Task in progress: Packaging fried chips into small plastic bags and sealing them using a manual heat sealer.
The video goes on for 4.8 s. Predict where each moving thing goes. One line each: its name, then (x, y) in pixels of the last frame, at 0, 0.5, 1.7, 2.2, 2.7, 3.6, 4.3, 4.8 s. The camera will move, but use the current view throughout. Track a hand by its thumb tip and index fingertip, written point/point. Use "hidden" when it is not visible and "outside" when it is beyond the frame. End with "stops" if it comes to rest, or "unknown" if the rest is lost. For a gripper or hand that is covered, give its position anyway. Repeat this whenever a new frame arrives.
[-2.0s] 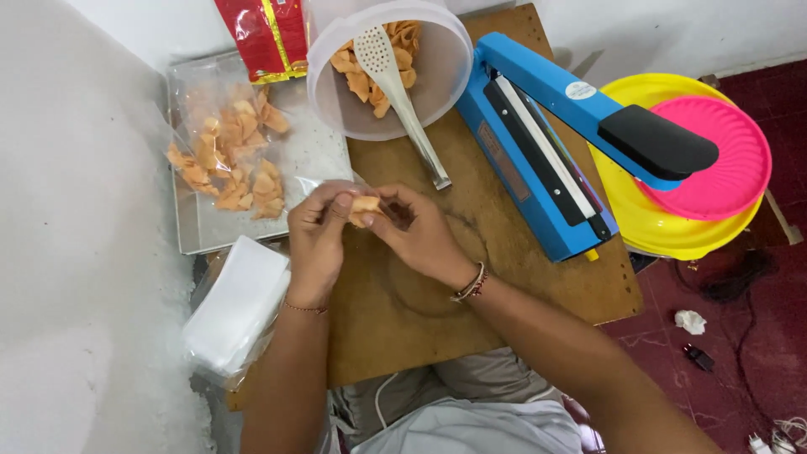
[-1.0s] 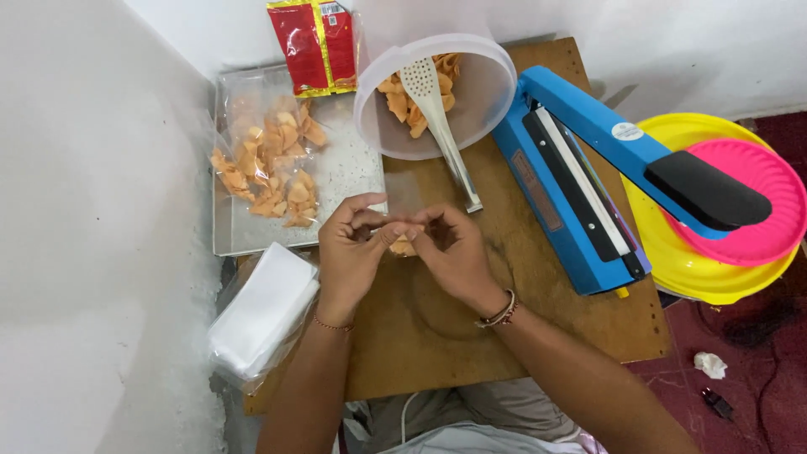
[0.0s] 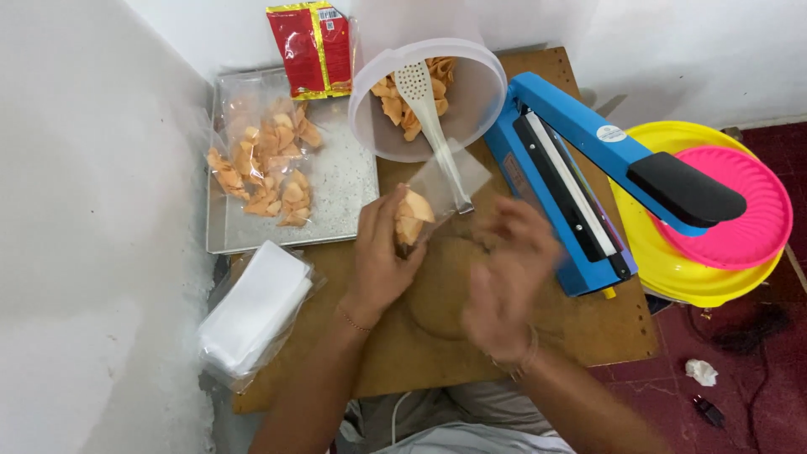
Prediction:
small clear bag of chips: (426, 204) (528, 203) stops
blue heat sealer lever with black grip: (622, 150) (622, 150) (595, 172) (589, 182) (587, 181) (579, 180) stops
left hand: (424, 237)/(404, 187) (511, 230)/(512, 177) (514, 225)/(511, 171) (516, 227)/(512, 175) (511, 230)/(512, 180) (510, 228)/(512, 182) stops
right hand: (478, 265)/(509, 229) (705, 311)/(766, 289) (611, 277)/(691, 251) (574, 290)/(668, 275) (576, 287)/(660, 274) (577, 275)/(650, 272) stops

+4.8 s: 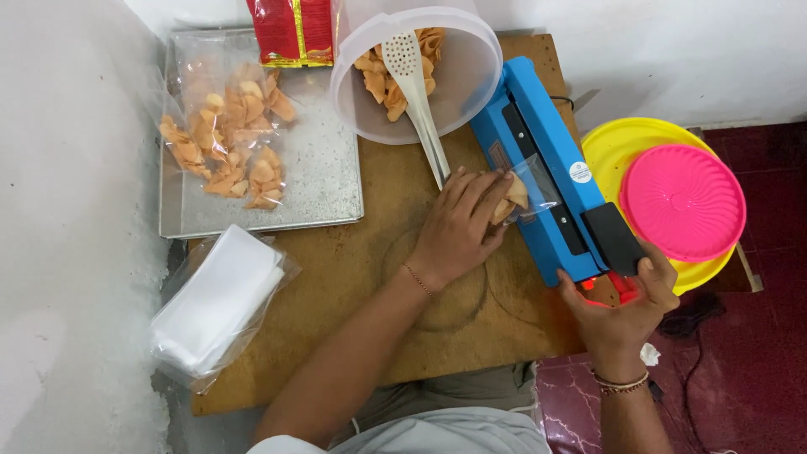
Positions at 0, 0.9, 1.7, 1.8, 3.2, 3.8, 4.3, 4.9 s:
small clear bag of chips: (521, 193) (523, 192) (527, 187) (525, 187) (399, 264) (408, 253) stops
blue heat sealer lever with black grip: (576, 173) (582, 170) (612, 148) stops
left hand: (502, 220)/(509, 176) (501, 220)/(512, 180) (504, 213)/(507, 183) (501, 211)/(504, 182) (395, 270)/(382, 239) (384, 216)/(392, 223) (388, 223)/(392, 225) (388, 223)/(392, 225)
right hand: (563, 271)/(642, 269) (578, 272)/(645, 257) (557, 281)/(661, 246) (557, 280)/(656, 245) (400, 226)/(398, 224) (410, 222)/(408, 215) (410, 219)/(408, 214) (415, 220)/(422, 198)

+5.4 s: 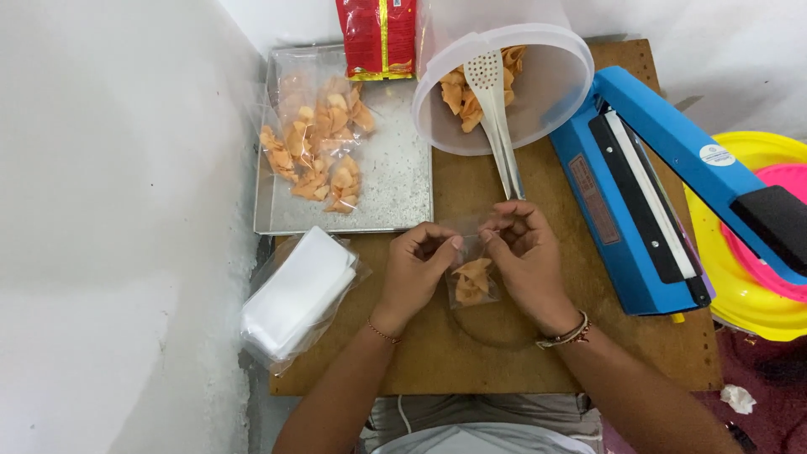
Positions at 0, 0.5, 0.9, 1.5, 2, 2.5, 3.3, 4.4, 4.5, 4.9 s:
small clear bag of chips: (472, 265) (473, 266) (475, 259) (459, 272) (455, 265) (450, 262) (464, 258) (443, 250) stops
left hand: (459, 239)/(460, 238) (450, 232)/(457, 231) (445, 228)/(450, 231) (464, 243)/(466, 237) (457, 239)/(459, 235) (436, 229)/(440, 228) (444, 230)/(446, 229) (426, 226)/(460, 213) stops
right hand: (484, 234)/(497, 209) (494, 230)/(506, 206) (502, 226)/(514, 202) (474, 247)/(493, 210) (478, 241)/(499, 206) (488, 233)/(511, 201) (484, 239)/(486, 235) (460, 275)/(456, 222) (461, 271)/(459, 220) (462, 267)/(463, 216)

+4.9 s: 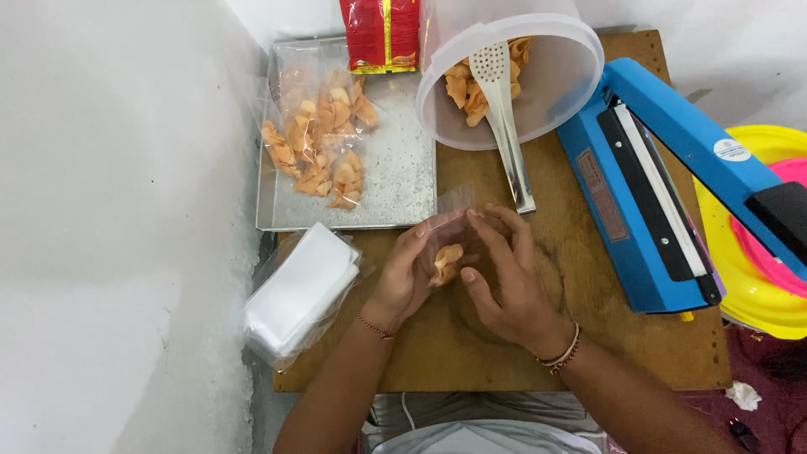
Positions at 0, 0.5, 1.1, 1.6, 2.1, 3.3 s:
left hand: (428, 224)/(469, 207) (430, 229)/(468, 214) (435, 229)/(473, 221) (434, 231)/(471, 216) (423, 223)/(463, 209) (439, 226)/(440, 226)
right hand: (467, 264)/(469, 213) (463, 270)/(459, 223) (458, 276)/(455, 229) (460, 271)/(461, 223) (463, 266)/(471, 212) (460, 267)/(463, 215)

